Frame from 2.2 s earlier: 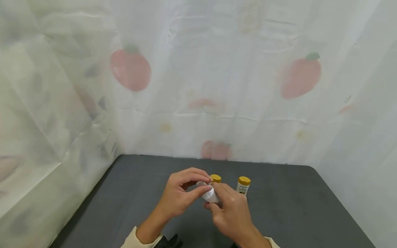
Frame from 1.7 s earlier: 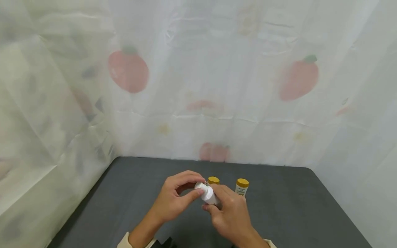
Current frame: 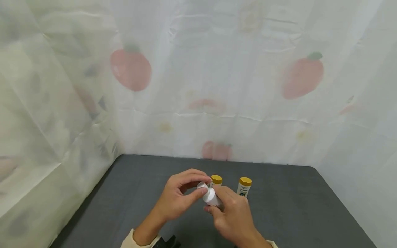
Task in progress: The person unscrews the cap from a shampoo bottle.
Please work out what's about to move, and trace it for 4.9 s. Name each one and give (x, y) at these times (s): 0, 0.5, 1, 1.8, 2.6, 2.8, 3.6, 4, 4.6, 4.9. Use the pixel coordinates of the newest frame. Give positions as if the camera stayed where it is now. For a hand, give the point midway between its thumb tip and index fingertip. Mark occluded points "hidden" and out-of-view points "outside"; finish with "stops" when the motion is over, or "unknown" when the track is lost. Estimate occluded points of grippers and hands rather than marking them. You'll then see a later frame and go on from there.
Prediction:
small white screw cap: (202, 187) (203, 188) (200, 189) (201, 189) (201, 189) (203, 189) (199, 184) (196, 185) (187, 186) (182, 185)
left hand: (203, 188) (202, 189) (204, 190) (203, 189) (202, 190) (203, 190) (202, 186) (197, 187) (187, 188) (183, 188)

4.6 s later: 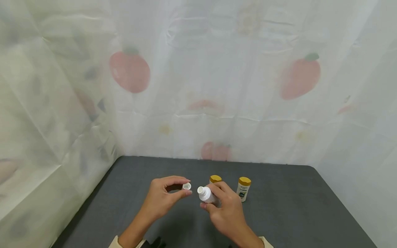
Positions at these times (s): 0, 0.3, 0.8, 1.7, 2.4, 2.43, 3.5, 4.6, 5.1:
small white bottle: (208, 196) (206, 194) (201, 193) (193, 191) (187, 187) (187, 187) (182, 182) (182, 184) (185, 186)
small white screw cap: (187, 187) (182, 186) (178, 185) (173, 185) (169, 184) (169, 184) (165, 184) (166, 186) (168, 188)
left hand: (187, 189) (183, 189) (178, 182) (170, 182) (166, 182) (166, 182) (162, 182) (163, 184) (165, 186)
right hand: (197, 200) (196, 197) (190, 197) (183, 191) (178, 186) (178, 186) (175, 181) (175, 183) (178, 185)

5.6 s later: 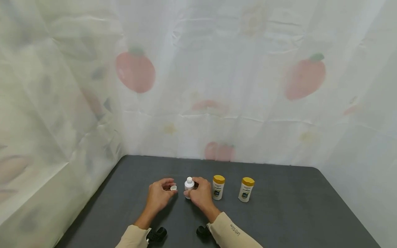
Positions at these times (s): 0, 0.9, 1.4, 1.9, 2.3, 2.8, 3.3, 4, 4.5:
left hand: (171, 187) (173, 190) (173, 191) (173, 191) (173, 184) (184, 184) (199, 187) (212, 183) (216, 178)
right hand: (183, 187) (183, 189) (183, 191) (183, 187) (185, 186) (192, 189) (205, 192) (214, 194) (217, 189)

